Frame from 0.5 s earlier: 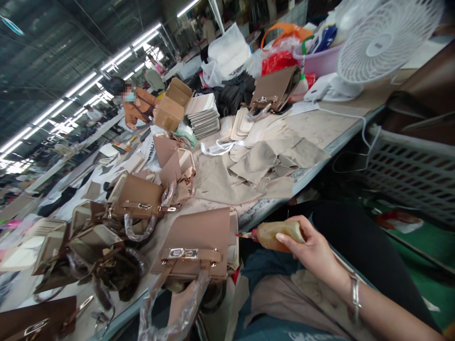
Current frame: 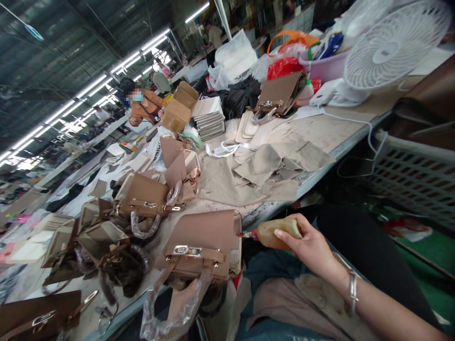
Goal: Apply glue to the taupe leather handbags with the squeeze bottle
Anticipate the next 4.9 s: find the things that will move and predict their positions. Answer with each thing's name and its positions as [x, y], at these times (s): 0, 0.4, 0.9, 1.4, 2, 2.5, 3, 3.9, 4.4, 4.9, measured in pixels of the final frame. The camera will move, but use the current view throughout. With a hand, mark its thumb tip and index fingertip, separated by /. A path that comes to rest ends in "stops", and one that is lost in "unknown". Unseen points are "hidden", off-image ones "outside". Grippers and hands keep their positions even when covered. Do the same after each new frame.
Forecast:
glue squeeze bottle with red nozzle: [275, 233] [272, 244] [267, 244] [264, 237] [268, 228] [267, 233] [263, 229] [264, 233] [263, 232] [265, 227]
taupe leather handbag with wrapped handles: [201, 248] [198, 249] [194, 249] [193, 249] [192, 249] [190, 249] [193, 243] [205, 209] stops
right hand: [276, 230]/[284, 227] [273, 238]/[280, 236] [267, 237]/[274, 235] [264, 231]/[271, 228] [269, 226]/[277, 223] [268, 228]/[273, 226] [264, 227]/[271, 223] [268, 239]/[270, 225] [268, 239]/[270, 225] [268, 232]/[272, 220]

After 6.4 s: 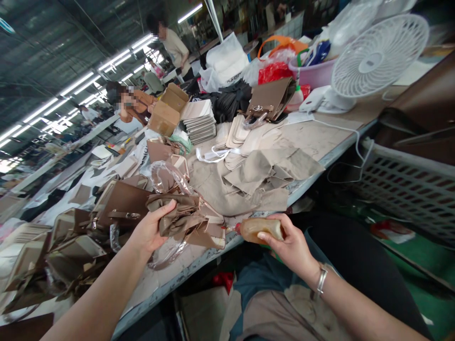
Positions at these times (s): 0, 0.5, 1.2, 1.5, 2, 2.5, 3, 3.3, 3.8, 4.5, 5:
glue squeeze bottle with red nozzle: [259, 230] [254, 217] [252, 220] [254, 216] [253, 215] [253, 212] [253, 205] [255, 206] [252, 207] [251, 200] [249, 207]
taupe leather handbag with wrapped handles: [192, 219] [194, 212] [196, 209] stops
left hand: [178, 205]/[184, 201] [186, 195]/[192, 193] [190, 190]/[196, 189] [190, 189]/[195, 189] [190, 189]/[196, 189] [193, 189]/[198, 187] [191, 190]/[197, 189] [189, 192]/[195, 189] stops
right hand: [261, 233]/[267, 222] [254, 219]/[260, 211] [255, 226]/[259, 214] [257, 221]/[263, 209] [255, 222]/[259, 210] [254, 219]/[260, 207] [256, 211]/[264, 200] [257, 211]/[264, 200] [253, 213]/[261, 202] [253, 206]/[261, 195] [251, 212]/[257, 200]

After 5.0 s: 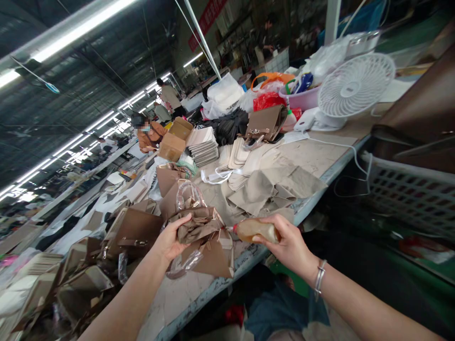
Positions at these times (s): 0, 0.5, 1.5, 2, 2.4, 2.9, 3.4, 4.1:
glue squeeze bottle with red nozzle: [253, 231] [254, 217] [252, 221] [252, 224] [251, 220] [254, 223] [257, 236] [293, 202]
taupe leather handbag with wrapped handles: [203, 236] [204, 235] [205, 235] [205, 235] [205, 234] [205, 235] [204, 237] [175, 248]
left hand: [194, 218]/[199, 216] [193, 218]/[199, 216] [194, 217]/[201, 215] [196, 217]/[200, 214] [195, 217]/[201, 214] [195, 217]/[201, 215] [196, 217]/[201, 215] [180, 275]/[180, 271]
right hand: [256, 237]/[261, 224] [255, 223]/[263, 211] [252, 229]/[258, 215] [255, 234]/[257, 219] [254, 229]/[257, 215] [256, 230]/[261, 217] [257, 238]/[263, 232] [300, 198]/[299, 205]

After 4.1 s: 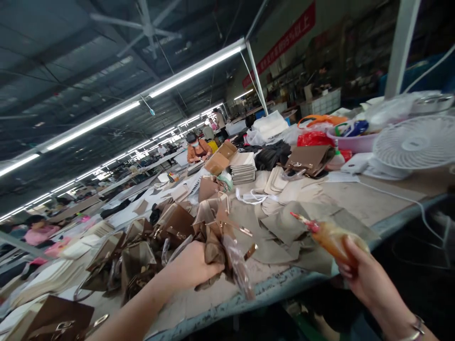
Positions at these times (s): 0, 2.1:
glue squeeze bottle with red nozzle: [334, 241] [295, 239]
taupe leather handbag with wrapped handles: [220, 244] [250, 274]
left hand: [222, 267]/[220, 265] [258, 298]/[267, 273]
right hand: [343, 238]/[341, 246] [282, 289]/[277, 281]

